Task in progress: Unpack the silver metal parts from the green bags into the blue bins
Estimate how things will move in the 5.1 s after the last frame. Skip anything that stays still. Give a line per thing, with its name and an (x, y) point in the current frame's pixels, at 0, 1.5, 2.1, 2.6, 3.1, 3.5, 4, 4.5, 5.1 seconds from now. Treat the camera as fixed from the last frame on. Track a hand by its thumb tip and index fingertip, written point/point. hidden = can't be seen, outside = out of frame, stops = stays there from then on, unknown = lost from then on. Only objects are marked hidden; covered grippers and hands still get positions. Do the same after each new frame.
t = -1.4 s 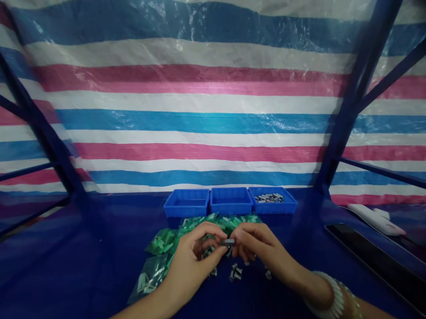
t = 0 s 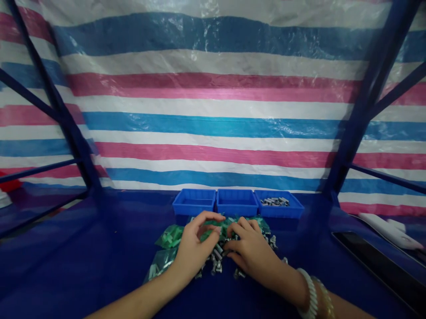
silver metal sleeve: (225, 253) (236, 238) (276, 198) hidden hidden hidden hidden hidden hidden
silver metal sleeve: hidden hidden hidden (230, 242) (236, 233) (236, 241) (238, 241) (241, 246) (258, 199)
left hand: (219, 229)/(223, 222) (234, 242)/(233, 240) (231, 239)/(234, 233) (223, 230)/(225, 227) (231, 234)/(230, 233) (236, 242)/(233, 242) (235, 240)/(232, 234) (238, 246)/(235, 233) (228, 236)/(226, 217)
right hand: (228, 253)/(226, 253) (232, 245)/(235, 239) (271, 195)/(270, 192) (232, 243)/(233, 242) (236, 238)/(237, 237) (236, 237)/(236, 242) (237, 247)/(237, 242) (235, 250)/(234, 240) (257, 203)/(255, 199)

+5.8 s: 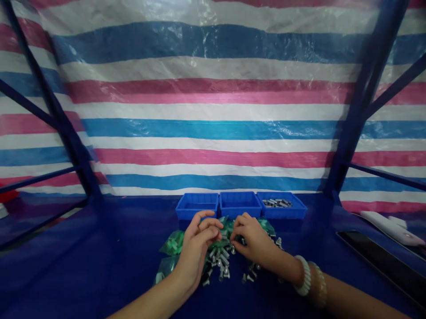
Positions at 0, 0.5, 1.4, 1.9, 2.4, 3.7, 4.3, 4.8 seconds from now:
silver metal sleeve: hidden (231, 250) (240, 240) (237, 239) (233, 237) hidden hidden hidden
silver metal sleeve: hidden hidden hidden hidden hidden (224, 253) (237, 238) (239, 239)
left hand: (218, 229)/(213, 217) (218, 232)/(213, 220) (239, 247)/(237, 242) (235, 241)/(232, 240) (231, 242)/(230, 240) (212, 223)/(212, 222) (229, 230)/(227, 229) (236, 244)/(235, 242)
right hand: (233, 242)/(231, 246) (232, 249)/(238, 247) (241, 232)/(241, 243) (235, 246)/(236, 240) (236, 244)/(233, 240) (225, 255)/(229, 258) (235, 243)/(236, 240) (241, 228)/(240, 250)

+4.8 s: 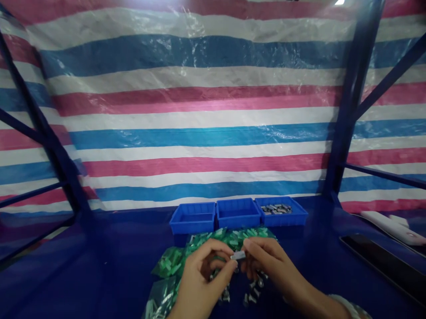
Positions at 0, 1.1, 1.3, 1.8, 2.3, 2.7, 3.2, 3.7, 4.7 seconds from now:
silver metal sleeve: hidden hidden hidden (224, 278) (233, 257) (238, 256) (235, 258) (271, 209) hidden
pile of green plastic bags: (181, 258) (181, 258) (181, 258) (181, 258) (181, 258) (181, 258) (181, 258) (200, 271) (196, 277)
left hand: (236, 261)/(235, 258) (219, 243)/(216, 238) (211, 238)/(208, 233) (215, 246)/(215, 243) (225, 248)/(224, 247) (236, 259)/(234, 258) (233, 259)/(232, 254) (212, 231)/(216, 227) (209, 242)/(225, 225)
right hand: (239, 242)/(240, 267) (270, 202)/(268, 195) (241, 249)/(239, 251) (233, 281)/(224, 280) (239, 263)/(234, 260) (240, 250)/(237, 246) (236, 265)/(238, 259) (268, 211)/(267, 207) (231, 263)/(227, 255)

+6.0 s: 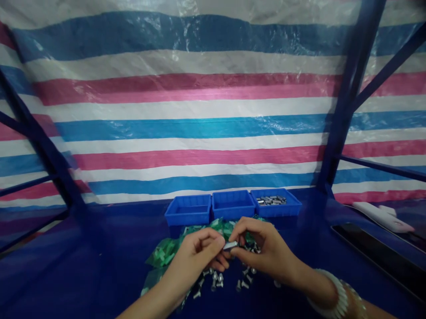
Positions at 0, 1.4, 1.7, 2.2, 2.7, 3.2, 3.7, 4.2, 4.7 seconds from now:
pile of green plastic bags: (183, 253) (183, 253) (183, 253) (187, 266) (190, 262) (191, 263) (207, 255) (222, 247) (221, 246)
left hand: (227, 236)/(226, 247) (189, 220)/(195, 216) (185, 219)/(188, 210) outside/(194, 248) (199, 308)/(201, 246) (200, 304)/(200, 243) unknown
right hand: (232, 250)/(230, 245) (208, 255)/(202, 266) (202, 261)/(206, 265) (205, 271)/(203, 265) (207, 268)/(204, 260) (197, 270)/(204, 260) (243, 214)/(244, 218) (259, 203)/(257, 209) (262, 196)/(261, 195)

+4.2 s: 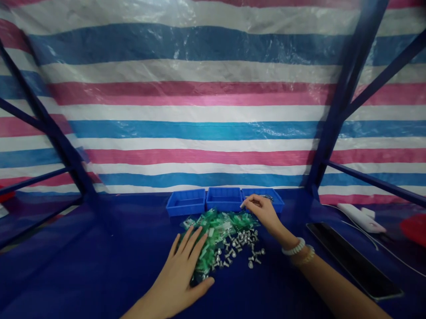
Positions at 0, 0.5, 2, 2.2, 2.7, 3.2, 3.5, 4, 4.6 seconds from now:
silver metal sleeve: hidden hidden (231, 233) (230, 230) (228, 231) (249, 193) hidden hidden hidden
short silver bolt: hidden hidden hidden hidden hidden hidden hidden (240, 222) (227, 232)
pile of green plastic bags: (210, 237) (210, 236) (198, 227) stops
left hand: (209, 278)/(210, 235) (203, 223)/(208, 207) (228, 227)/(226, 238) (228, 227)/(227, 235) (219, 232)/(226, 239) (213, 226)/(221, 235) (216, 229)/(222, 238) (222, 228)/(222, 218) (226, 232)/(222, 230)
right hand: (245, 202)/(243, 208) (248, 197)/(248, 195) (226, 236)/(231, 235) (225, 236)/(227, 224) (227, 221)/(225, 240) (248, 195)/(250, 191) (262, 234)/(255, 231) (239, 225)/(240, 223) (226, 236)/(228, 227)

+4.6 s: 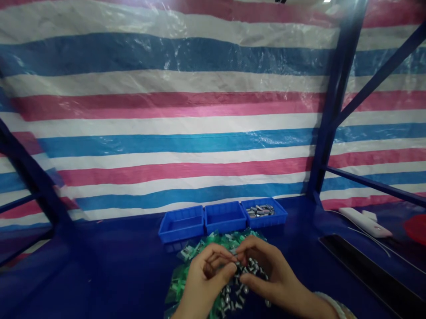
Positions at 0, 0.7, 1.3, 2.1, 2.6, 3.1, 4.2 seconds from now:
short silver bolt: (237, 262) (239, 266) (232, 215) stops
short silver bolt: hidden hidden hidden (264, 263) (233, 260) (234, 262) hidden
left hand: (237, 265)/(231, 262) (233, 270)/(232, 260) (224, 258)/(228, 252) (234, 266)/(237, 255) (230, 254)/(233, 272) (233, 266)/(233, 269) (230, 263)/(235, 268)
right hand: (239, 273)/(239, 258) (237, 276)/(238, 270) (237, 213)/(236, 211) (266, 267)/(261, 266) (234, 268)/(230, 262) (232, 267)/(232, 262) (270, 251)/(265, 254)

